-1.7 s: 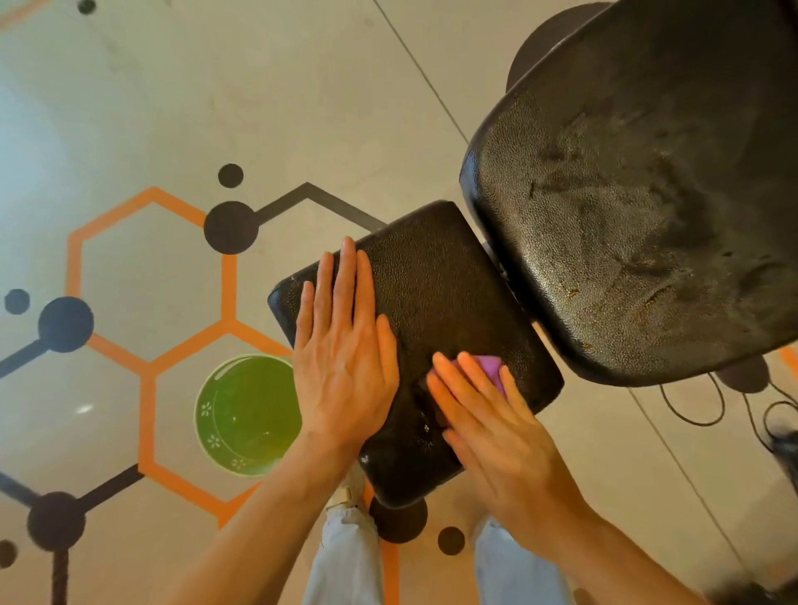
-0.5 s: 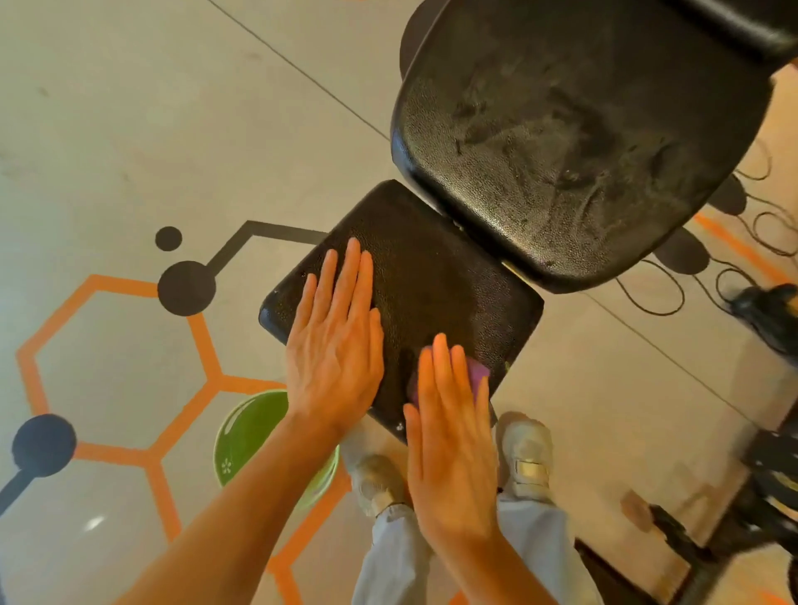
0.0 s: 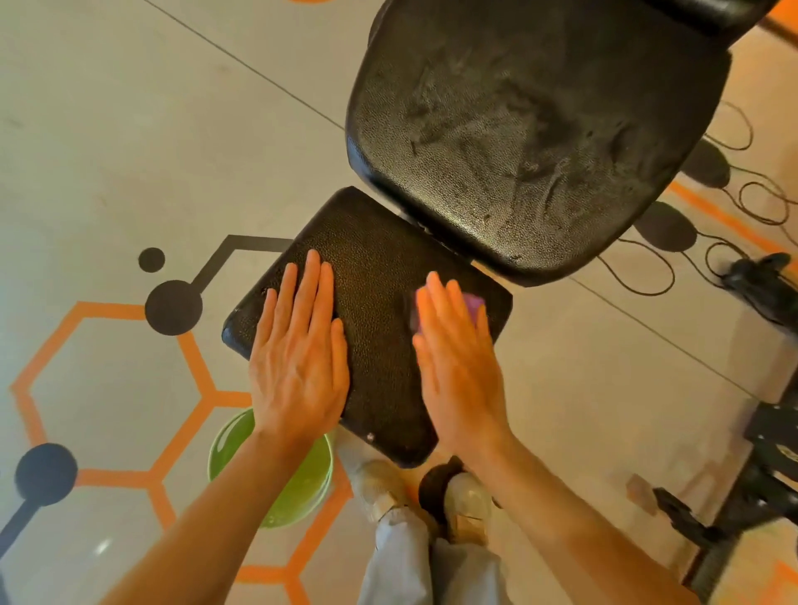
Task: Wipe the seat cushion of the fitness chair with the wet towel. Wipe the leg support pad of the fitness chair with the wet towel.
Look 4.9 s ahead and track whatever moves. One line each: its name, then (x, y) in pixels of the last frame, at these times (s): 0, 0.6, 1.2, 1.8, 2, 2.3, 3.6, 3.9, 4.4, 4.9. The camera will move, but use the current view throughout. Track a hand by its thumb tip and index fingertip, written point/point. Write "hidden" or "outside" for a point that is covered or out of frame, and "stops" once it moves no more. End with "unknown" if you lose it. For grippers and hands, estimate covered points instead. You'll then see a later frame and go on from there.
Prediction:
purple towel with black trim: (451, 312) (425, 371) (467, 312) (434, 435) (486, 355) (476, 378) (493, 299) (441, 352) (392, 276) (341, 271)
left hand: (335, 316)/(321, 264) (332, 313)/(320, 262) (331, 318)/(326, 262) (389, 359)/(425, 321) (390, 360)/(425, 323) (388, 360)/(421, 323) (385, 359)/(420, 317) (375, 346)/(395, 291) (250, 304)/(264, 263) (248, 302)/(266, 263)
right hand: (422, 335)/(426, 292) (394, 394)/(406, 345) (429, 320)/(448, 283) (407, 460)/(424, 406) (464, 365)/(490, 331) (470, 393)/(488, 356) (460, 311)/(485, 274) (402, 378)/(409, 332) (363, 287)/(374, 249) (307, 292)/(321, 249)

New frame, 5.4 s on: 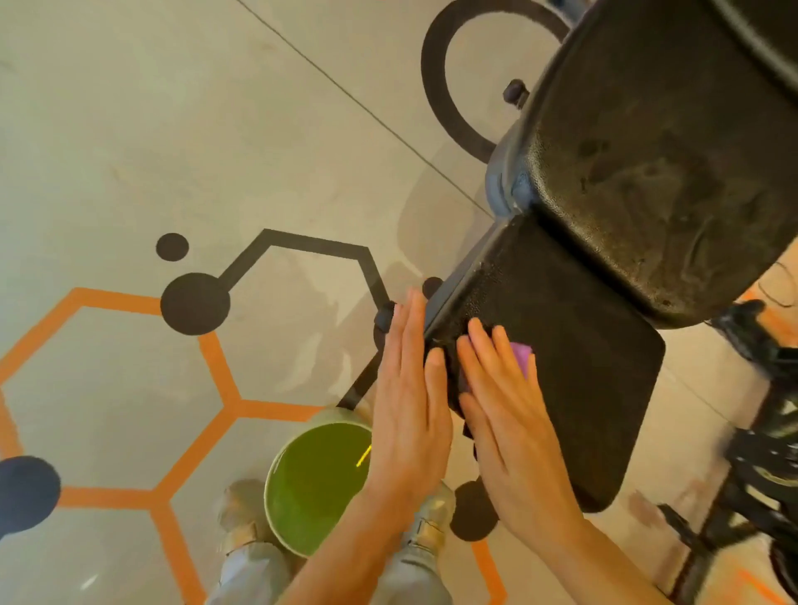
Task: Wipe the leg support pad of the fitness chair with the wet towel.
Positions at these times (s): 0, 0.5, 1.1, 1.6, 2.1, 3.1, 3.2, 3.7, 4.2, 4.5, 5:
purple towel with black trim: (499, 363) (491, 274) (489, 224) (455, 308) (465, 279) (469, 351) (468, 352) (470, 369) (493, 412) (470, 395) (583, 492)
left hand: (437, 346)/(424, 290) (432, 358)/(404, 303) (425, 357)/(384, 315) (427, 362)/(391, 318) (428, 361)/(388, 317) (433, 360)/(419, 306) (434, 363)/(422, 307) (425, 378)/(446, 336) (401, 395)/(437, 342) (412, 422)/(432, 333) (459, 422)/(472, 359)
right hand: (465, 398)/(460, 339) (480, 286)/(472, 245) (477, 224)/(462, 224) (440, 336)/(418, 315) (466, 292)/(437, 276) (447, 379)/(449, 326) (445, 382)/(448, 329) (447, 388)/(465, 343) (481, 426)/(475, 395) (450, 410)/(447, 381) (555, 481)/(578, 479)

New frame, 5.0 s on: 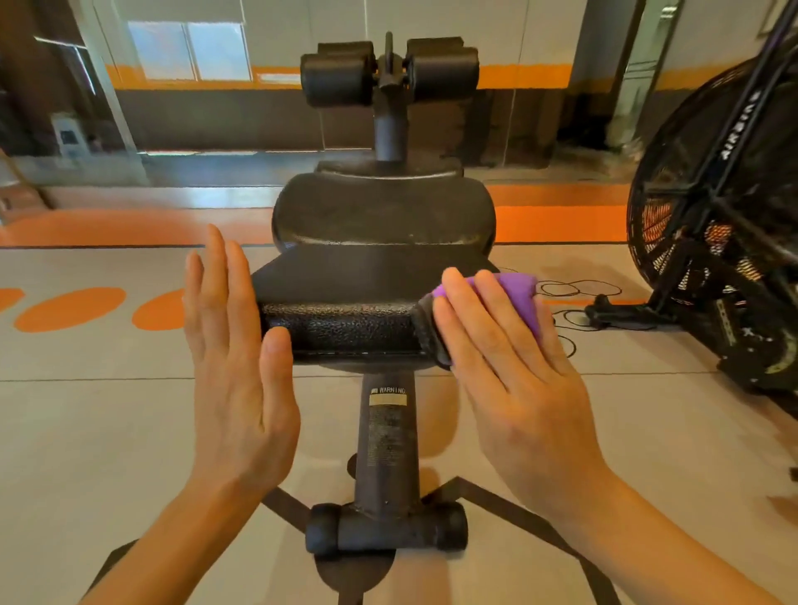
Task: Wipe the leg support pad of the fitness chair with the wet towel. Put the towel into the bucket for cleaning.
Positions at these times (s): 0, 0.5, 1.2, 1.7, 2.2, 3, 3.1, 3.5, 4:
purple towel with black trim: (486, 308) (425, 298) (506, 305) (525, 311) (614, 328) outside outside outside outside
left hand: (271, 315)/(231, 241) (313, 315)/(284, 241) (319, 316)/(286, 238) (313, 291)/(315, 252) (485, 409)/(523, 383) unknown
right hand: (477, 347)/(451, 286) (392, 335)/(371, 275) (489, 349)/(489, 280) (519, 366)/(498, 297) (602, 322)/(550, 292) outside outside outside outside

